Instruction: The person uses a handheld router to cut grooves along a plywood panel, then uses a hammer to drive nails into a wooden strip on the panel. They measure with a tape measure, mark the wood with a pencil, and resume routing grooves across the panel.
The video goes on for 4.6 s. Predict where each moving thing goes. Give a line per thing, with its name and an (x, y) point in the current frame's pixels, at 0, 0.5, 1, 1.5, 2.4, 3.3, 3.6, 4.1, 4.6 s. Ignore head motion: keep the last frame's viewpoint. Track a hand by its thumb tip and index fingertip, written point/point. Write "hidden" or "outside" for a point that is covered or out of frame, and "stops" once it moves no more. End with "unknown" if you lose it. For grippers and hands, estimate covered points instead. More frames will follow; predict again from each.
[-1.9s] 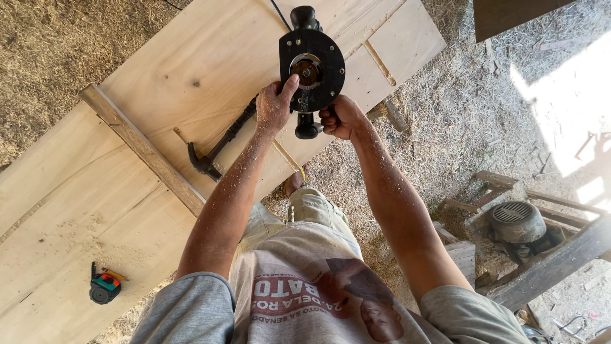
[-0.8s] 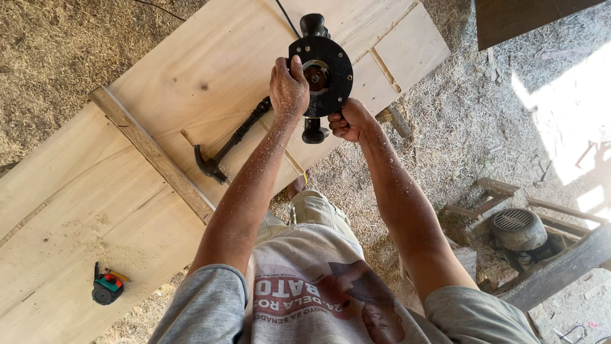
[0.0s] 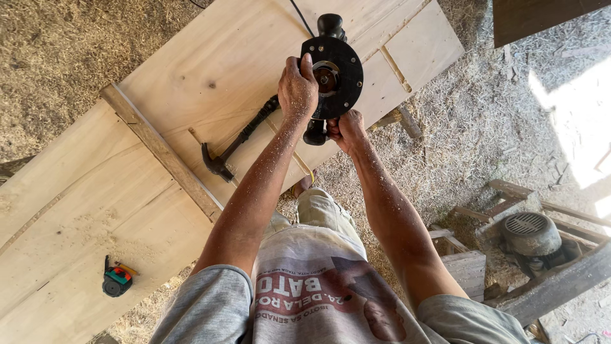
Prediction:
black-handled claw hammer: (237, 143) (237, 143) (251, 170) (351, 188) (372, 119) (355, 109) stops
left hand: (307, 56)/(302, 69) (274, 96)/(266, 92) (246, 181)/(254, 162) (326, 144)/(328, 147) (318, 101)/(323, 95) (312, 102)/(323, 100) stops
right hand: (334, 100)/(337, 118) (343, 130)/(337, 146) (265, 177)/(253, 155) (341, 173)/(339, 180) (366, 94)/(360, 105) (341, 106)/(339, 104) (340, 107)/(337, 103) (339, 111)/(334, 100) (340, 113)/(337, 103)

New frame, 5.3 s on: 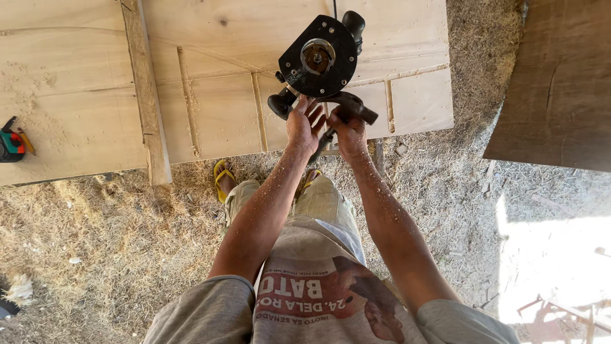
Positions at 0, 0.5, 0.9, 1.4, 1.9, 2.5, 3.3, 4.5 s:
black-handled claw hammer: (339, 121) (340, 119) (334, 125) (335, 120) (335, 121) (338, 123) (215, 138) (132, 11)
left hand: (303, 97)/(314, 97) (314, 100)/(318, 101) (310, 99)/(317, 99) (311, 93)/(321, 98) (312, 96)/(321, 95) (314, 94)/(321, 93) (164, 122)/(188, 133) (174, 63)/(154, 49)
right hand: (329, 115)/(332, 110) (332, 113)/(334, 109) (330, 110)/(328, 108) (323, 112)/(326, 104) (325, 109)/(327, 99) (333, 109)/(334, 106) (200, 154)/(215, 137) (119, 4)/(126, 16)

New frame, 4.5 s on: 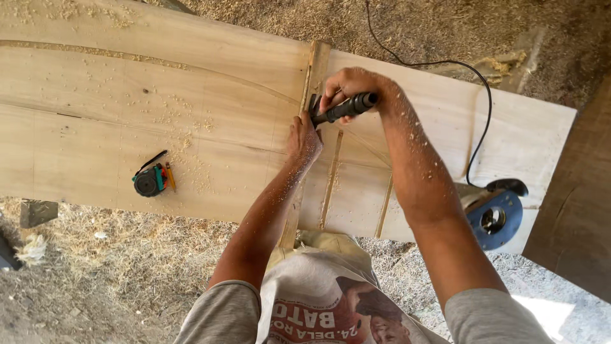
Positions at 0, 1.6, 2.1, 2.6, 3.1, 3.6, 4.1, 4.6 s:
black-handled claw hammer: (336, 110) (327, 129) (325, 128) (330, 79) (317, 145) (307, 212) (301, 227) (308, 217)
left hand: (322, 133)/(306, 113) (320, 104)/(316, 86) (321, 99)/(311, 79) (325, 96)/(312, 71) (312, 160)/(301, 141) (297, 212)/(289, 195) (310, 201)/(298, 180) (300, 200)/(297, 186)
right hand: (329, 102)/(325, 108) outside/(375, 13) unknown

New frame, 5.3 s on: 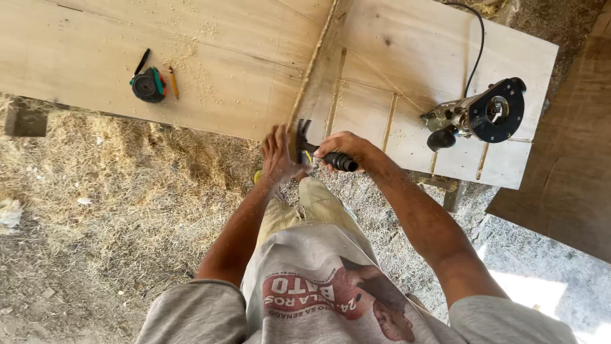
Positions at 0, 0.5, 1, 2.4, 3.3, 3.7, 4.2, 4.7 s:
black-handled claw hammer: (322, 152) (314, 148) (346, 160) (358, 117) (305, 96) (329, 102) (326, 114) (326, 114)
long wooden strip: (323, 53) (322, 56) (296, 73) (279, 85) (159, 4) (151, 18) stops
teal and black tape measure: (148, 86) (148, 86) (148, 86) (148, 86) (148, 86) (148, 86) (127, 99) (184, 132)
short orange pencil: (174, 82) (174, 82) (174, 82) (174, 82) (174, 82) (174, 82) (172, 81) (244, 102)
left hand: (307, 167)/(284, 123) (292, 157)/(272, 136) (275, 153)/(288, 152) (284, 164)/(287, 145) (218, 120)/(188, 113) (203, 115)/(188, 96) (143, 101)/(143, 98) (194, 129)/(204, 131)
right hand: (318, 151)/(321, 155) (310, 137)/(312, 144) (350, 169)/(347, 148) (361, 136)/(354, 152) (303, 116)/(317, 121) (321, 118)/(338, 117) (184, 92)/(185, 81) (238, 114)/(254, 106)

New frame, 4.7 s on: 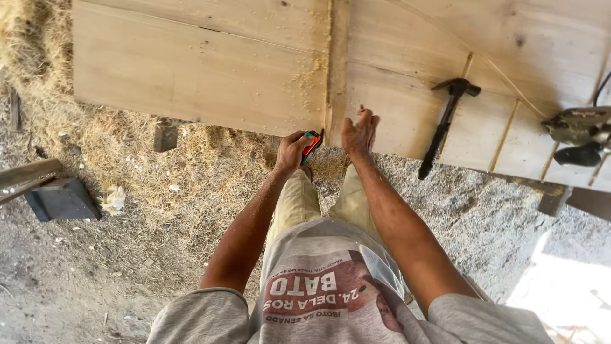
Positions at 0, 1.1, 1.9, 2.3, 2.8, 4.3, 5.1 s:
teal and black tape measure: (309, 145) (347, 116) (335, 119) stops
short orange pencil: (362, 111) (418, 129) (412, 128) (412, 128) (413, 129) (412, 131) (391, 128)
left hand: (309, 137)/(313, 137) (357, 125)/(339, 115) (339, 122)/(321, 115) (343, 124)/(321, 115) (347, 125)/(325, 111) (342, 127)/(318, 114) (333, 119)/(322, 115)
right hand: (347, 120)/(361, 111) (390, 123)/(396, 123) (393, 125)/(404, 123) (383, 124)/(405, 119) (385, 125)/(407, 121) (384, 127)/(406, 123) (382, 118)/(376, 126)

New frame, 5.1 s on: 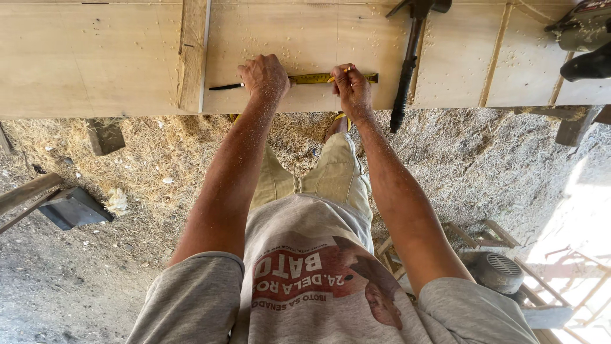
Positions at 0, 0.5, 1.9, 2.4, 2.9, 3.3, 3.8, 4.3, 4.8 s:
teal and black tape measure: (275, 81) (277, 81) (277, 84) (277, 83) (276, 83) (272, 72) outside stops
short orange pencil: (339, 75) (332, 76) (313, 98) (313, 97) (326, 102) (359, 92) (348, 44) (342, 24) (341, 20)
left hand: (284, 76)/(270, 75) (278, 73)/(272, 78) (284, 74)/(271, 77) (282, 74)/(270, 78) (283, 74)/(272, 77) (299, 73)/(268, 67) outside outside outside
right hand: (333, 64)/(330, 74) (321, 71)/(326, 72) (305, 91)/(313, 90) (305, 88)/(312, 90) (320, 94)/(325, 96) (351, 86)/(356, 84) (343, 38)/(347, 35) (334, 16)/(339, 13) (334, 12)/(340, 11)

